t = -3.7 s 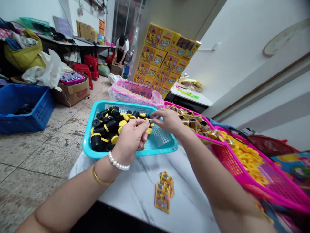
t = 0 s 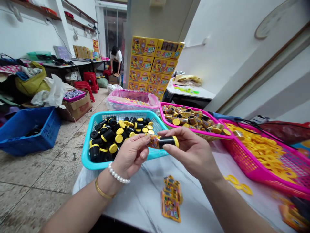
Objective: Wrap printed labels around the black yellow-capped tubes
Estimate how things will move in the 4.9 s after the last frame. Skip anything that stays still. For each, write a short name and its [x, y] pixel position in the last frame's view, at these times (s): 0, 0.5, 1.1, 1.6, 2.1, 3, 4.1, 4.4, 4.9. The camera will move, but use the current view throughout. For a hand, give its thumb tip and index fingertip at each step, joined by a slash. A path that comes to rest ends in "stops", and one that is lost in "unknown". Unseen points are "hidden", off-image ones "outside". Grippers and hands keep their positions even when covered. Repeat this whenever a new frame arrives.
black tube with yellow cap: [168, 142] [168, 140] [154, 144] [155, 142] [157, 152] [160, 137] [150, 148] stops
yellow printed label sleeve: [154, 141] [158, 139] [151, 143] [154, 141] [155, 152] [159, 137] [150, 148] stops
left hand: [154, 136]/[150, 140] [157, 137]/[151, 131] [158, 139]/[155, 139] [159, 136]/[153, 141] [156, 134]/[149, 151] [143, 125]/[141, 134] [168, 189]/[163, 182] [169, 188]/[164, 183] [168, 196]/[165, 198]
right hand: [163, 144]/[167, 136] [161, 146]/[166, 135] [158, 149]/[157, 142] [156, 149]/[156, 138] [156, 158]/[157, 148] [161, 146]/[157, 144] [149, 123]/[147, 120] [146, 123]/[144, 120] [177, 136]/[173, 128]

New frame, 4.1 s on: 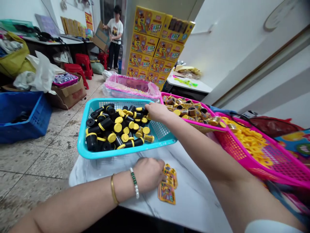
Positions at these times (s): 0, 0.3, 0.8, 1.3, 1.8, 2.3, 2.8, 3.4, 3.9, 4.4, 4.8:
black tube with yellow cap: hidden hidden [177, 126] [192, 150] [188, 153] [185, 156] [195, 148] [196, 154] [187, 149] [187, 150] [188, 152]
yellow printed label sleeve: hidden hidden hidden [177, 155] [174, 145] [167, 149] [172, 143] [170, 145] [167, 138] stops
left hand: [166, 176]/[161, 170] [167, 176]/[161, 170] [165, 182]/[162, 184] [171, 155]/[170, 155] [166, 145]/[166, 147] [162, 143]/[164, 151] [164, 141]/[161, 145] [166, 146]/[160, 150] [166, 144]/[157, 139] [162, 142]/[157, 143] [166, 142]/[158, 141]
right hand: [149, 113]/[147, 109] [145, 113]/[144, 109] [183, 126]/[179, 118] [188, 139]/[178, 143] [175, 137]/[174, 149] [171, 160]/[172, 161] [178, 136]/[176, 146] [178, 145]/[176, 153] [170, 140]/[167, 146] stops

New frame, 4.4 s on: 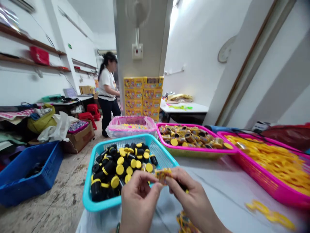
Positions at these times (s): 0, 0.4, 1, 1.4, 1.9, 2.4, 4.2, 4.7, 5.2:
black tube with yellow cap: [183, 187] [186, 189] [180, 190] [182, 193] [179, 190] [174, 171] [173, 186] [172, 184] [172, 182]
yellow printed label sleeve: [163, 175] [165, 174] [164, 176] [164, 179] [160, 178] [152, 174] [158, 181] [158, 180] [151, 176]
left hand: [157, 180]/[155, 182] [161, 180]/[157, 180] [162, 184]/[163, 183] [161, 178]/[161, 182] [162, 180]/[159, 184] [151, 170]/[147, 174] [158, 176]/[157, 182] [158, 174]/[152, 178] [152, 172]/[146, 175]
right hand: [165, 176]/[166, 186] [167, 175]/[167, 184] [163, 180]/[166, 191] [164, 183]/[164, 188] [163, 184]/[159, 185] [172, 176]/[168, 162] [170, 187]/[169, 179] unknown

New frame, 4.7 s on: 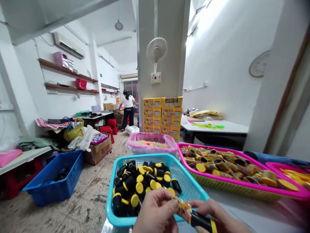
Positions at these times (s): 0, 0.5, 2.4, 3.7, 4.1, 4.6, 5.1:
black tube with yellow cap: [202, 220] [201, 217] [196, 203] [171, 199] [173, 200] [170, 196] [171, 201]
yellow printed label sleeve: [183, 209] [175, 202] [178, 198] [168, 197] [170, 199] [168, 196] [169, 200]
left hand: [183, 200]/[176, 206] [176, 196]/[169, 200] [171, 196]/[159, 176] [176, 197]/[173, 202] [179, 202]/[174, 200] [173, 193]/[172, 196] [175, 197]/[173, 200]

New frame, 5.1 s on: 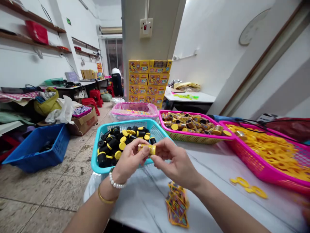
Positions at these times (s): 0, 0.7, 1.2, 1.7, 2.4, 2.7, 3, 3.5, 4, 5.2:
black tube with yellow cap: [148, 150] [154, 150] [153, 154] [153, 155] [161, 151] stops
yellow printed label sleeve: [146, 150] [151, 149] [152, 153] [151, 154] [160, 152] stops
yellow printed label sleeve: hidden hidden hidden hidden hidden [176, 179] [156, 149] [158, 147] [156, 146] [154, 147]
left hand: [152, 146]/[150, 149] [150, 144]/[145, 153] [142, 139]/[147, 152] [145, 141]/[143, 156] [177, 206]/[176, 206] [171, 178]/[174, 181] [153, 154]/[157, 153] [153, 153]/[155, 159] [149, 149]/[150, 151] [155, 149]/[146, 149]
right hand: [152, 156]/[156, 153] [149, 156]/[155, 151] [151, 156]/[151, 151] [151, 158]/[149, 154] [164, 141]/[163, 142] [167, 140]/[169, 147] [157, 157]/[158, 165] [156, 145]/[163, 153] [156, 143]/[156, 155] [150, 153]/[154, 152]

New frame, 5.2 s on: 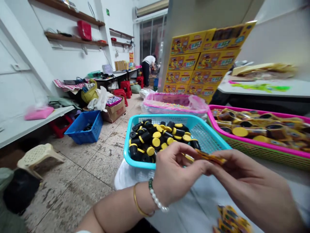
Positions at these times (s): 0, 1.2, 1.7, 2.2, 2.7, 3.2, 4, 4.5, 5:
yellow printed label sleeve: [210, 157] [199, 151] [236, 205] outside outside [191, 142] [191, 143] [193, 147] [193, 149]
black tube with yellow cap: hidden hidden hidden hidden hidden hidden [217, 140] [215, 148] [215, 153]
right hand: [202, 163]/[206, 161] [200, 156]/[207, 159] [301, 197]/[291, 204] outside [204, 145]/[199, 145] [189, 138]/[191, 131] [215, 145]/[209, 132] [206, 151]/[205, 141] [204, 157]/[207, 146]

